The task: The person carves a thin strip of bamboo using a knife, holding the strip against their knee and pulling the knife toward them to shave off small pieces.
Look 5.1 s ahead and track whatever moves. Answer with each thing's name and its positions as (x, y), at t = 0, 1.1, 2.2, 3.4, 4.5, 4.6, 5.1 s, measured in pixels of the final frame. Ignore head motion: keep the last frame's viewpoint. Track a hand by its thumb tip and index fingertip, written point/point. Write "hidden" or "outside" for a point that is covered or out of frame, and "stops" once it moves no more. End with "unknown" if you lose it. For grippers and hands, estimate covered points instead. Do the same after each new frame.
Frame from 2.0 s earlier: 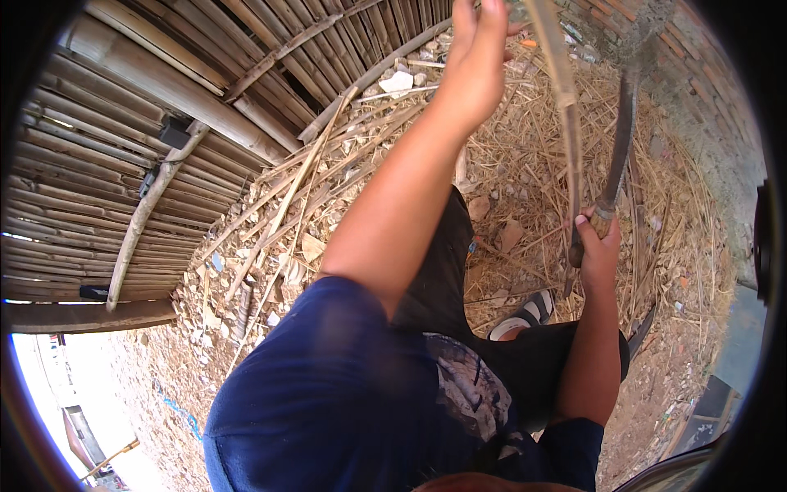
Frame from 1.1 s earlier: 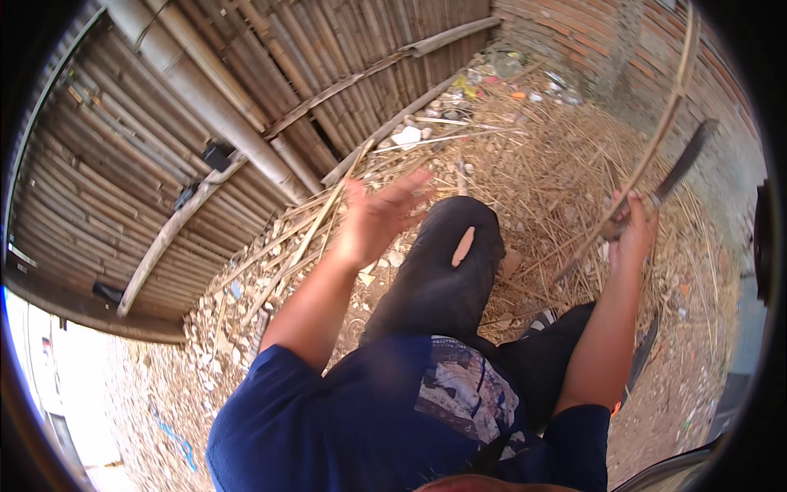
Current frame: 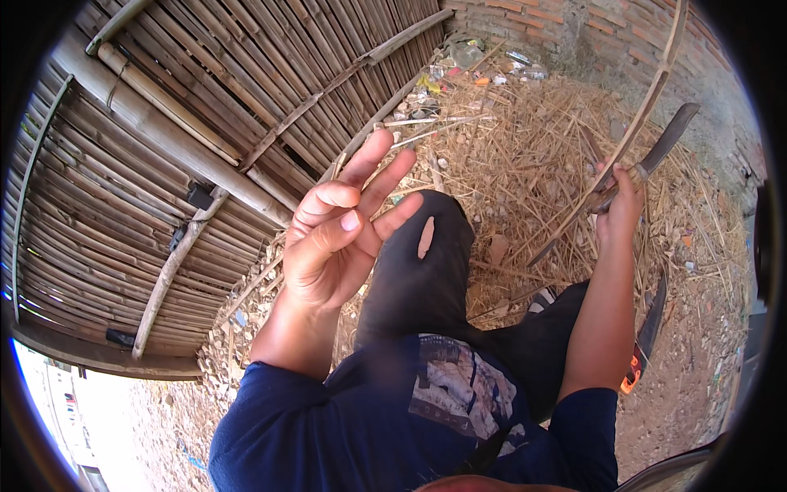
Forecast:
thin bamboo strip: (638, 123) (630, 128) (616, 139) (608, 147) (547, 161) (524, 154) (508, 151)
long knife with wooden handle: (653, 157) (643, 160) (634, 161) (626, 162) (576, 138) (552, 137) (500, 170)
left hand: (352, 220)/(353, 195) (340, 220)/(346, 202) (349, 223)/(352, 212) (363, 214)/(362, 210) (306, 175)/(409, 139) (328, 156)/(434, 122) (370, 141)/(470, 123)
right hand: (618, 165)/(612, 159) (614, 166)/(607, 160) (610, 167)/(604, 164) (603, 169)/(601, 166) (551, 167)/(554, 168) (533, 177)/(540, 178) (508, 148)/(521, 126)

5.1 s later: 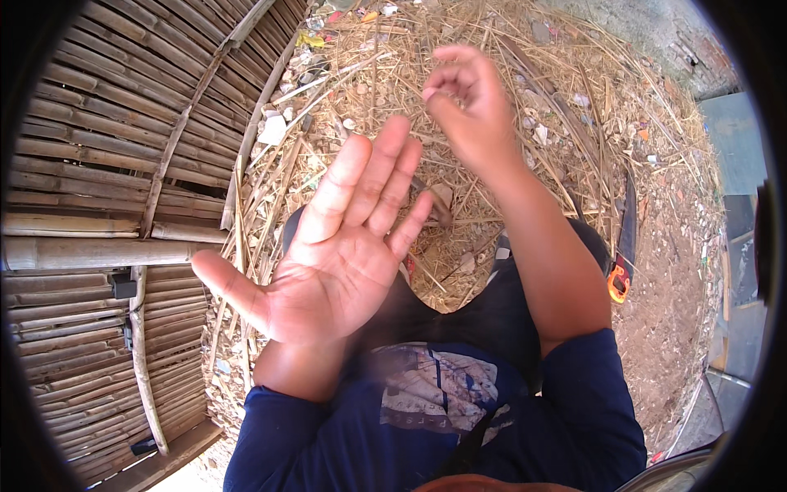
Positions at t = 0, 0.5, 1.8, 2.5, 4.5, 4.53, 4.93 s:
thin bamboo strip: (428, 113) (371, 166) (371, 166) (371, 166) (364, 209) (364, 206) (331, 113)
long knife with wooden handle: (428, 197) (428, 197) (428, 197) (428, 197) (413, 180) (413, 179) (452, 96)
left hand: (196, 253)/(352, 117) (225, 269)/(420, 134) (252, 298)/(476, 174) (244, 289)/(459, 161) (362, 196)/(355, 202) (362, 194)/(356, 200) (346, 127)/(343, 133)
right hand: (427, 105)/(438, 67) (469, 172)/(498, 94) (472, 192)/(515, 117) (494, 188)/(532, 115) (437, 209)/(446, 203) (438, 206)/(445, 203) (493, 133)/(495, 124)

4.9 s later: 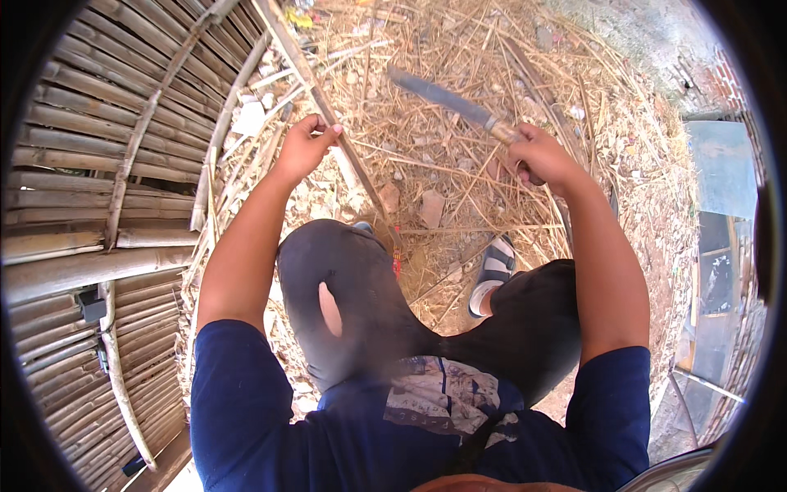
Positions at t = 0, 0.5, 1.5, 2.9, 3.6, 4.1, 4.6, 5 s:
thin bamboo strip: (325, 111) (499, 105) (594, 178) (612, 186) (462, 117) (356, 123) (481, 162) (520, 173)
long knife with wooden handle: (470, 111) (639, 90) (650, 180) (692, 226) (658, 104) (604, 69) (571, 106) (575, 116)
left hand: (343, 129)/(337, 134) (479, 175)/(464, 167) (386, 411)/(396, 403) (300, 374)/(284, 348) (315, 201)/(298, 181) (263, 214)/(245, 192) (353, 233)/(325, 196) (392, 257)/(363, 221)
right hand: (509, 156)/(509, 144) (580, 138)/(586, 109) (625, 166)/(628, 163) (672, 196)/(667, 192) (638, 88)/(635, 78) (573, 115)/(572, 117) (533, 175)/(535, 150) (554, 196)/(544, 171)

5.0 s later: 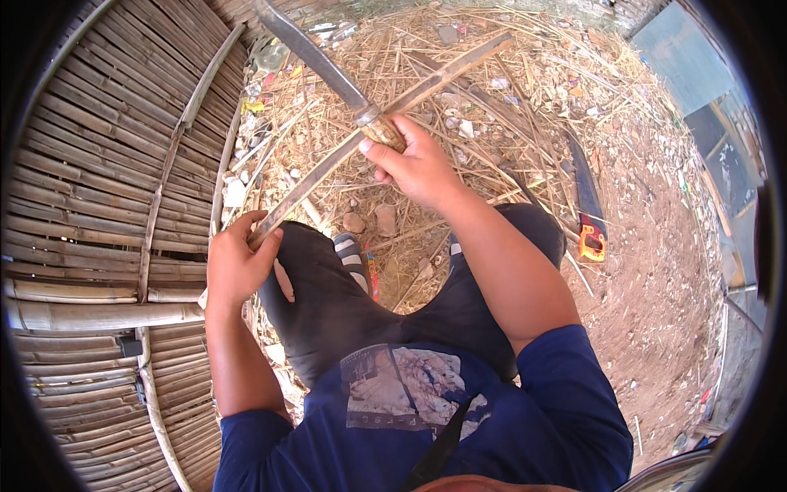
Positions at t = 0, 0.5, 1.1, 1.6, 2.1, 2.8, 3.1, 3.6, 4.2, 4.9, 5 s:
thin bamboo strip: (348, 146) (345, 148) (273, 173) (235, 153) (249, 150) (253, 157) stops
long knife with wooden handle: (341, 86) (385, 64) (399, 56) (361, 100) (329, 121) (291, 151) (293, 168) (295, 168) (289, 160) (301, 160) (311, 176)
left hand: (276, 233)/(261, 219) (315, 313)/(297, 284) (110, 321)/(116, 257) (91, 183)/(119, 175) (168, 120)/(198, 130) (171, 134)/(193, 127) (168, 144)/(188, 127) (171, 144)/(188, 126) (173, 142)/(189, 125) (182, 129)/(200, 110) (180, 133)/(196, 114)
right hand: (361, 145)/(365, 135) (376, 116)/(382, 113) (393, 100)/(396, 105) (377, 138)/(392, 141) (350, 156)/(362, 165) (313, 198)/(333, 194) (317, 204)/(334, 197) (321, 204)/(339, 199) (312, 197)/(330, 191) (318, 202)/(336, 194) (329, 210)/(346, 203)

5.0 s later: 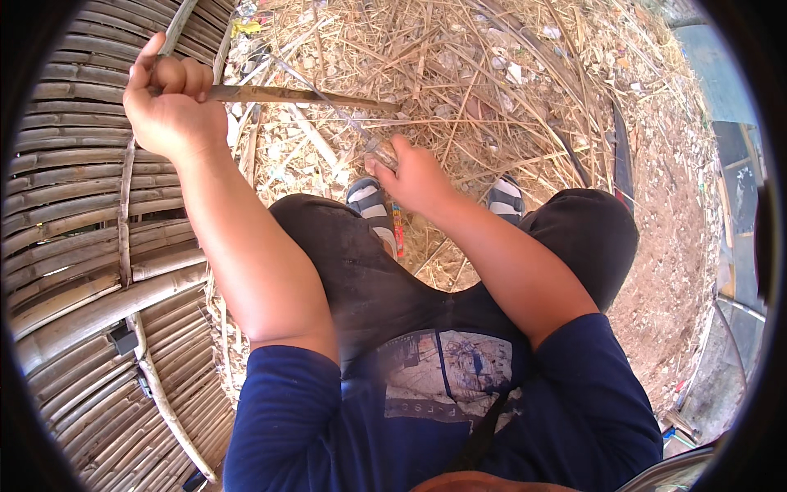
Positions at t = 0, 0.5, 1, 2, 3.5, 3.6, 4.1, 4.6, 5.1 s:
long knife with wooden handle: (343, 113) (352, 115) (342, 116) (362, 122) (322, 120) (370, 120) (357, 126) (322, 119) (385, 101)
left hand: (144, 68)/(171, 33) (140, 73)/(172, 36) (137, 79)/(164, 43) (141, 76)/(168, 40) (136, 83)/(160, 44) (135, 87)/(157, 49) (133, 81)/(159, 45) (134, 80)/(162, 44) (120, 89)/(144, 53)
right hand: (369, 162)/(389, 152) (373, 161)/(393, 154) (368, 164)/(385, 159) (379, 165)/(396, 155) (368, 164)/(382, 153) (384, 166)/(398, 159) (381, 169)/(394, 161) (372, 168)/(383, 156) (389, 146)/(402, 142)

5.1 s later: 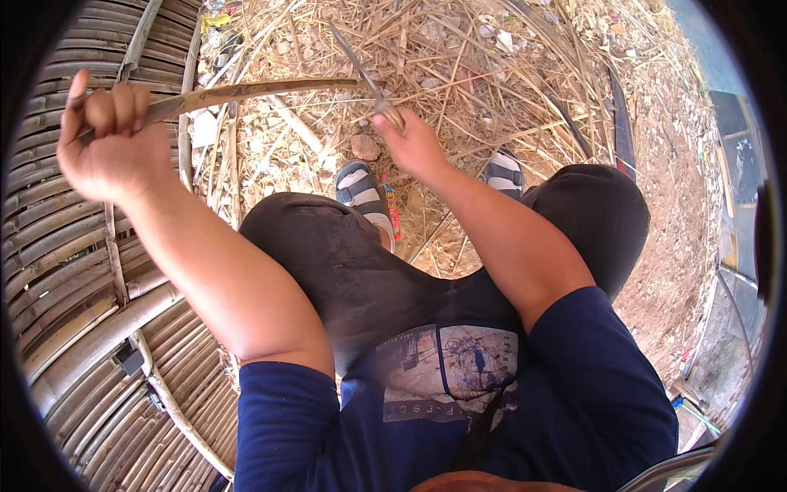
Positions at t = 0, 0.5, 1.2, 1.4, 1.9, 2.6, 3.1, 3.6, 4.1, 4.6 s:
long knife with wooden handle: (366, 79) (329, 69) (342, 97) (335, 91) (348, 96) (354, 105) (363, 98) (373, 105) (339, 102) (316, 104)
left hand: (69, 122)/(85, 78) (77, 111)/(96, 57) (78, 111)/(96, 61) (76, 115)/(94, 64) (76, 117)/(92, 71) (76, 120)/(91, 78) (77, 115)/(95, 74) stops
right hand: (375, 127)/(388, 121) (348, 135)/(364, 116) (367, 148)/(376, 130) (365, 143)/(374, 128) (375, 146)/(386, 136) (373, 149)/(383, 138) (382, 145)/(389, 135) (388, 147)/(397, 133) (371, 148)/(381, 134) (360, 152)/(364, 135)

